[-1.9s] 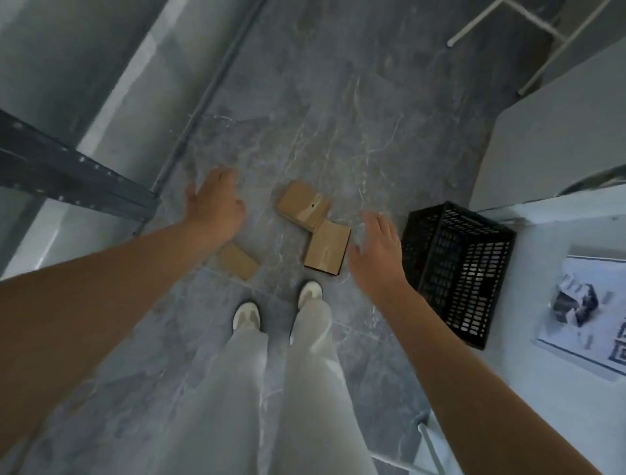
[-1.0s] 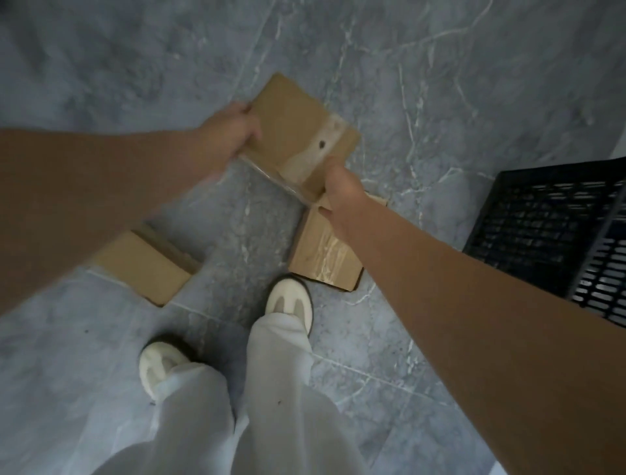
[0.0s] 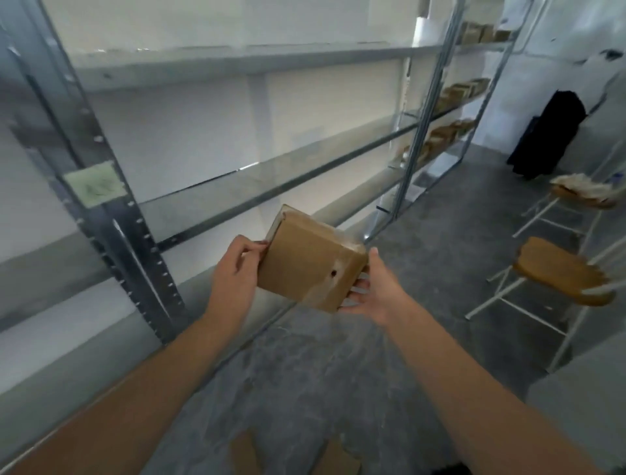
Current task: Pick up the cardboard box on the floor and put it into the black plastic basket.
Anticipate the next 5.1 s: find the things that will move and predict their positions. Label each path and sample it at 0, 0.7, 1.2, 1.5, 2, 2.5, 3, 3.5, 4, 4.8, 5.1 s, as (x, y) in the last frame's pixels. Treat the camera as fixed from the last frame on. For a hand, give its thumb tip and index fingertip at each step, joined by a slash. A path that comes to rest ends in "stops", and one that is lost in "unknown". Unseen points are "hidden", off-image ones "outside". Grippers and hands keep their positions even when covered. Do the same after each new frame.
taped cardboard box marked 11-3: (311, 261) outside hidden hidden hidden outside outside outside outside hidden hidden
right hand: (370, 249)/(342, 270) outside unknown

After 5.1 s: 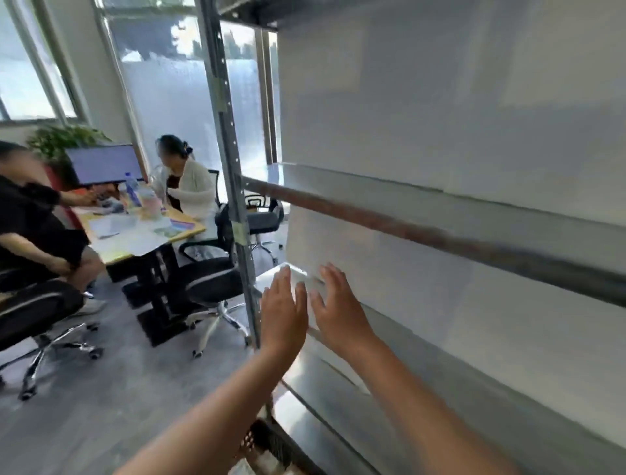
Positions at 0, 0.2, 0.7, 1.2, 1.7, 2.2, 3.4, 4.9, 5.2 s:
left hand: (299, 282)/(287, 267) (309, 237)/(297, 212) (534, 300)/(527, 228) unknown
right hand: (313, 288)/(320, 264) (328, 237)/(340, 207) (586, 334)/outside unknown

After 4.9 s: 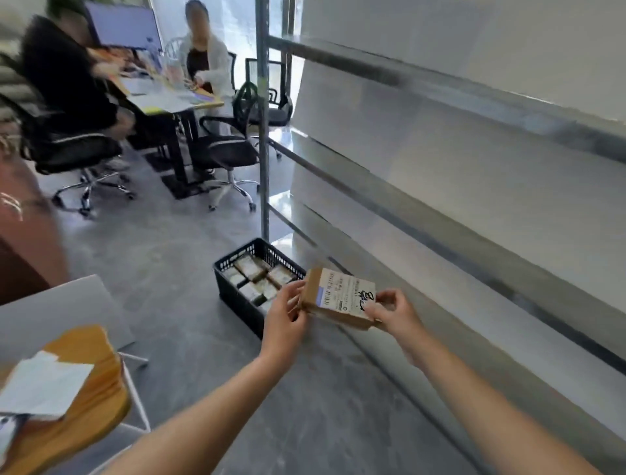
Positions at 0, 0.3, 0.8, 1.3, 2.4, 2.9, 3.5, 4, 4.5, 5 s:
small cardboard box with label: (338, 298) (279, 281) (293, 261) (296, 273) (298, 295) (296, 299) (298, 302) (298, 258) (299, 186) hidden
left hand: (306, 311)/(310, 286) (258, 289)/(264, 269) (279, 254)/(277, 253) (283, 263)/(285, 263) (290, 273)/(286, 277) (287, 276)/(287, 279) (285, 288)/(284, 285) (294, 260)/(297, 263) (287, 123)/(282, 118) (312, 1)/outside
right hand: (364, 308)/(375, 300) (298, 297)/(310, 288) (307, 265)/(312, 259) (301, 275)/(303, 270) (296, 284)/(305, 294) (290, 289)/(306, 287) (289, 297)/(296, 290) (294, 264)/(298, 259) (291, 122)/(295, 113) (320, 4)/outside

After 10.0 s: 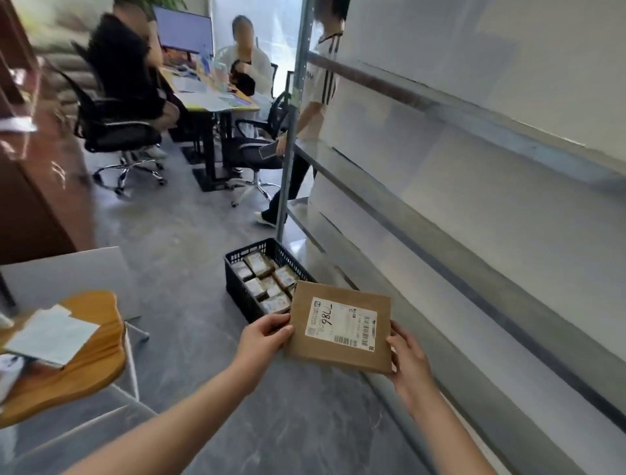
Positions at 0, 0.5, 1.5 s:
flat cardboard box marked 7786: (340, 326) (304, 277) (291, 256)
left hand: (292, 328)/(293, 317) (269, 289)/(270, 283) (277, 261)/(280, 259)
right hand: (388, 338)/(388, 320) (338, 274)/(334, 266) (309, 254)/(309, 248)

